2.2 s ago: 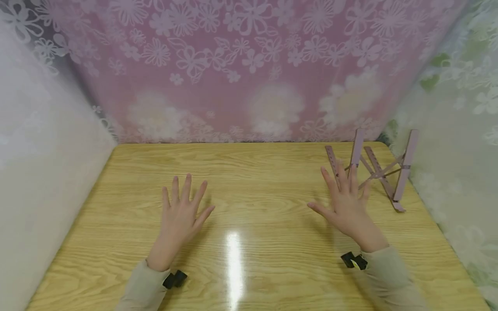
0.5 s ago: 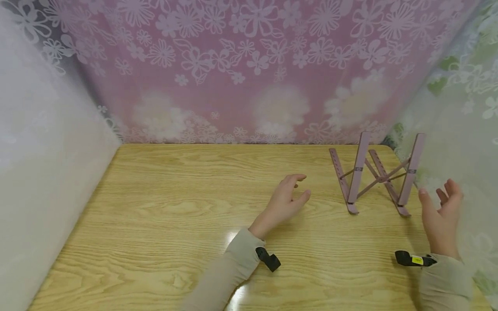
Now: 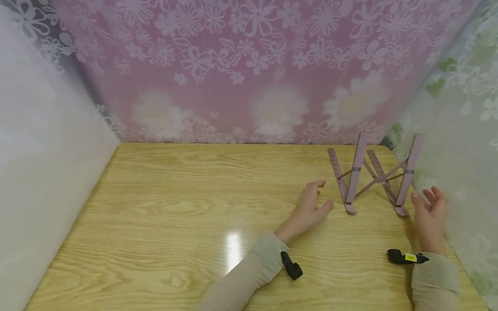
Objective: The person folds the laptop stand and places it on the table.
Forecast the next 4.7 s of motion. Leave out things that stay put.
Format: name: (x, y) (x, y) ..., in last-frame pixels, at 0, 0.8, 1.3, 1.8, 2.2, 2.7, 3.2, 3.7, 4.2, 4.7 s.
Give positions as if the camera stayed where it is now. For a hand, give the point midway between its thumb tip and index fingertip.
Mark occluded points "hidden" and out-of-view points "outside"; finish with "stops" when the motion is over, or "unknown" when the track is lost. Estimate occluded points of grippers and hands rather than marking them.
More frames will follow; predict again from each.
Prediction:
pink folding laptop stand: (381, 179) (381, 179) (381, 179) (381, 180) (381, 181) (380, 180) (377, 180) (370, 181) (359, 180) (352, 181)
left hand: (334, 190) (351, 195) (356, 196) (357, 198) (358, 197) (355, 198) (353, 198) (346, 200) (336, 199) (329, 199)
right hand: (428, 191) (416, 194) (405, 198) (403, 198) (404, 199) (401, 200) (400, 199) (393, 201) (383, 201) (376, 201)

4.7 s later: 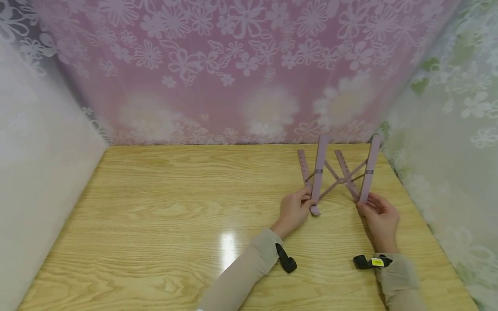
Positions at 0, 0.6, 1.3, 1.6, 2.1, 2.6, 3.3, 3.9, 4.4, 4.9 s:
pink folding laptop stand: (342, 181) (329, 181) (314, 182) (304, 183) (292, 183) (279, 183) (264, 182) (260, 183) stops
left hand: (321, 198) (308, 199) (295, 201) (285, 203) (274, 203) (260, 203) (246, 204) (241, 203) (237, 203) (235, 193)
right hand: (366, 199) (354, 198) (340, 198) (331, 198) (319, 198) (306, 199) (292, 198) (289, 199) (288, 201) (290, 196)

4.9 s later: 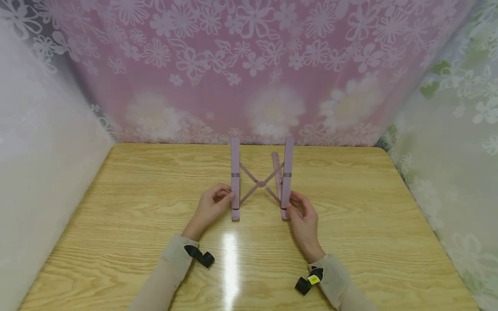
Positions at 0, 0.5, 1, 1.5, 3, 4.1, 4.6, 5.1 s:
left hand: (239, 193) (228, 178) (233, 172) (235, 166) (240, 177) (242, 176) (241, 176) (246, 177)
right hand: (294, 198) (301, 182) (302, 169) (300, 163) (292, 173) stops

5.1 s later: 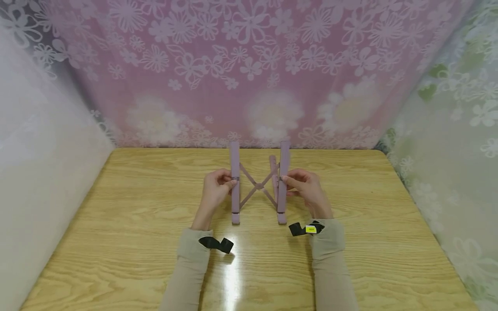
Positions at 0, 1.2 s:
left hand: (244, 180) (255, 180)
right hand: (287, 176) (276, 177)

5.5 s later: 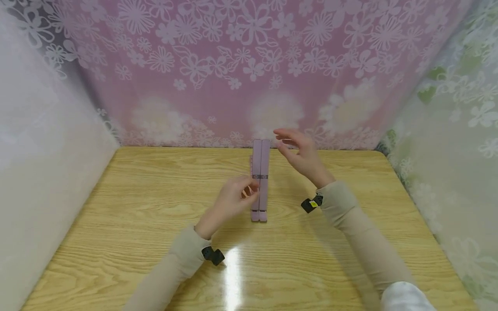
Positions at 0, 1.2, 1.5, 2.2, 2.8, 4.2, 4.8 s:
left hand: (265, 191) (269, 220) stops
right hand: (281, 140) (269, 142) (267, 145) (266, 146) (270, 146) stops

